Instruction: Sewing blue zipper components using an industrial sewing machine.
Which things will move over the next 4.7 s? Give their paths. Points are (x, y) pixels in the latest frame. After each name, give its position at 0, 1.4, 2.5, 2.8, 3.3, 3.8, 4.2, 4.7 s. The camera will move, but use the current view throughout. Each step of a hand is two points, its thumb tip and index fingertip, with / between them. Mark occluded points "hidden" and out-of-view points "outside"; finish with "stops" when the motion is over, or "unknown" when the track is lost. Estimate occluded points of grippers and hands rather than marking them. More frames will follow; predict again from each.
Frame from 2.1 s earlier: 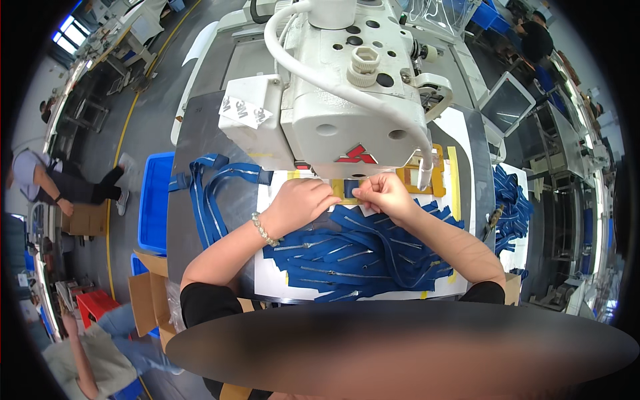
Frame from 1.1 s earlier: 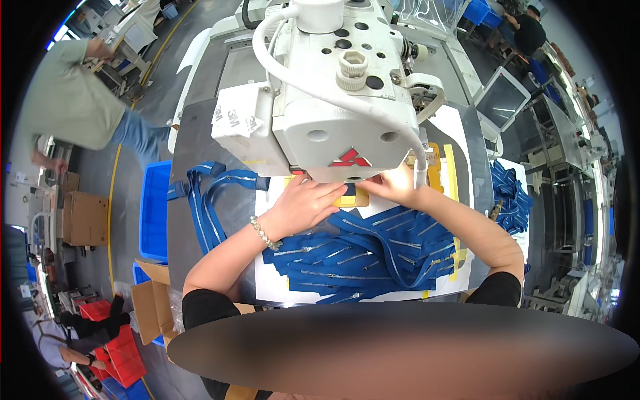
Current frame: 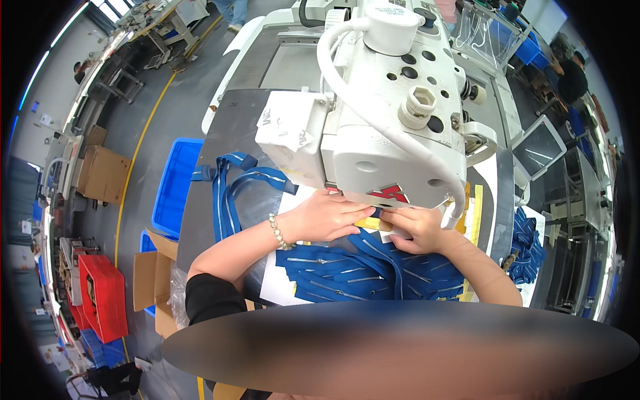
blue zipper: (397, 270) (428, 217) (435, 215) (436, 214) (433, 218) (434, 218) (440, 213) (442, 212)
right hand: (395, 234)/(385, 216) (413, 211)/(419, 219) (407, 172)/(410, 164) (401, 154)/(405, 135) (405, 236)/(398, 218) (442, 241)/(443, 218) (442, 206)/(441, 191) (412, 226)/(405, 216)

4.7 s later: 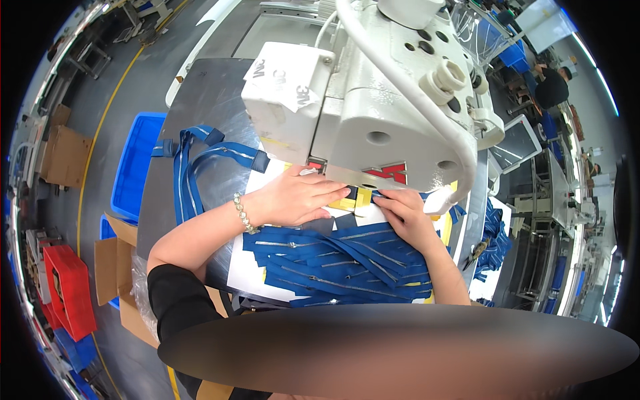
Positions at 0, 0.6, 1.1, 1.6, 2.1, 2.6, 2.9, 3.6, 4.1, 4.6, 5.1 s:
left hand: (327, 216)/(345, 190) (328, 218)/(345, 194) (327, 218)/(344, 195) (327, 218)/(343, 194) (327, 216)/(343, 194) (327, 217)/(344, 194) (327, 217)/(344, 194) (323, 205)/(347, 194) stops

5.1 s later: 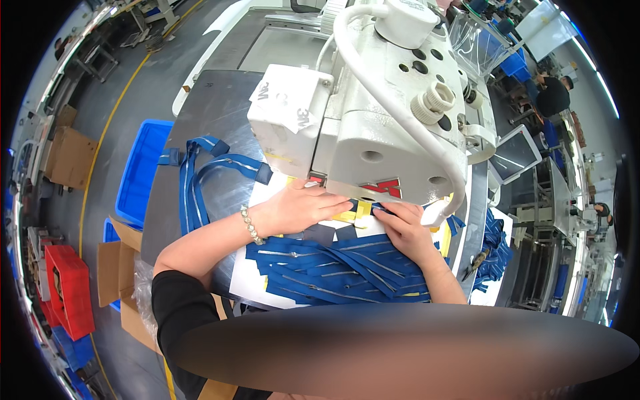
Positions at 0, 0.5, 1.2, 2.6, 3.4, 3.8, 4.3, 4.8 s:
left hand: (323, 214)/(349, 205) (324, 214)/(348, 205) (326, 220)/(344, 196) (323, 214)/(344, 197) (325, 214)/(345, 196) (320, 214)/(343, 195) (327, 205)/(317, 191) (330, 201)/(327, 182)
right hand: (385, 223)/(376, 214) (368, 222)/(357, 211) (366, 223)/(355, 211) (367, 226)/(363, 215) (368, 226)/(363, 216) (367, 224)/(362, 215) (368, 222)/(362, 212) (372, 220)/(370, 210)

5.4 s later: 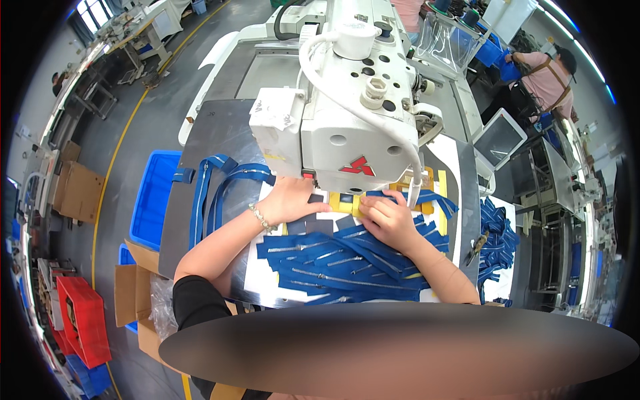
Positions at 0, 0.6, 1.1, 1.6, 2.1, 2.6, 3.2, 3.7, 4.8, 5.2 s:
blue zipper: (408, 197) (402, 201) (399, 202) (397, 204) (394, 204) (395, 207) (390, 211) (392, 237) (378, 255) (363, 283)
dark fabric tab: (346, 198) (346, 198) (344, 200) (345, 202) (343, 200) (344, 201) (345, 200) (358, 212) (353, 215) (348, 234)
left hand: (329, 210)/(311, 187) (328, 218)/(318, 183) (329, 220)/(315, 189) (328, 220)/(315, 190) (330, 218)/(310, 193) (330, 218)/(317, 187) (325, 220)/(325, 195) (335, 225)/(337, 206) (341, 233)/(345, 220) (335, 250)/(342, 240)
right hand: (363, 219)/(365, 212) (371, 231)/(370, 226) (366, 205)/(368, 189) (381, 214)/(386, 190) (381, 218)/(380, 192) (365, 212)/(364, 193) (366, 211)/(358, 199) (386, 231)/(386, 230) (384, 270)/(367, 264) (364, 311)/(345, 308)

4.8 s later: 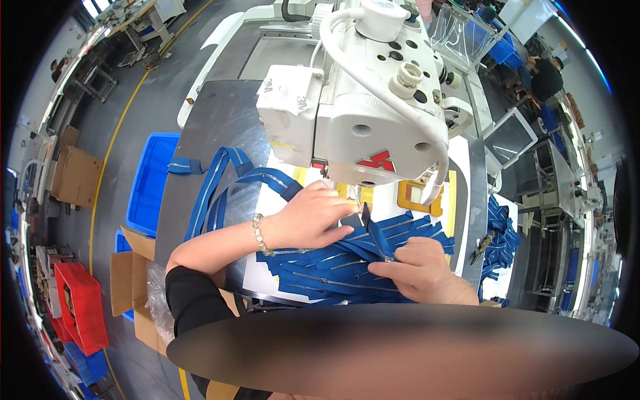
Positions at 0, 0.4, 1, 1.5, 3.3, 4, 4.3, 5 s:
blue zipper: (388, 255) (371, 281) (308, 257) (214, 188) (209, 173) stops
dark fabric tab: (365, 213) (360, 232) (331, 203) (259, 159) hidden hidden hidden hidden
dark fabric tab: hidden hidden hidden (312, 212) (343, 231) (345, 225) (346, 215) (348, 209)
left hand: (348, 228)/(353, 214) (342, 247)/(349, 236) (325, 212)/(335, 206) (243, 166)/(259, 129) (330, 226)/(349, 222) (333, 240)/(340, 229) (342, 223)/(338, 217) (345, 218)/(336, 215)
right hand: (393, 270)/(376, 265) (369, 313)/(351, 311) (336, 318)/(301, 307) (340, 300)/(316, 290) (356, 226)/(364, 227) (352, 225)/(359, 228) (351, 222)/(354, 225) (347, 222)/(348, 215)

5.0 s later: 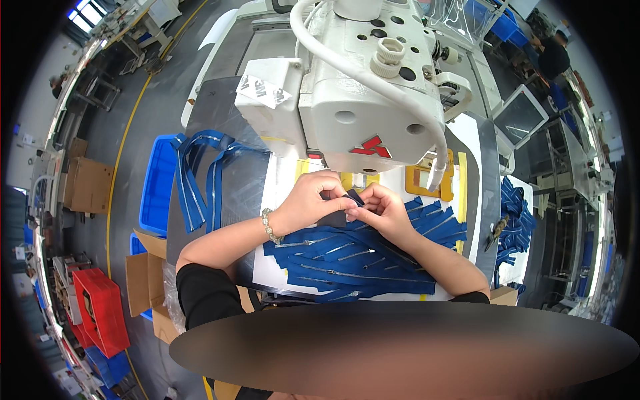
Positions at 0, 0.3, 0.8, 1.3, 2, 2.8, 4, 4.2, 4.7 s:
right hand: (354, 211)/(356, 203) (362, 201)/(360, 199) (362, 203)/(360, 204) (360, 204)/(353, 198) (356, 209)/(353, 198) stops

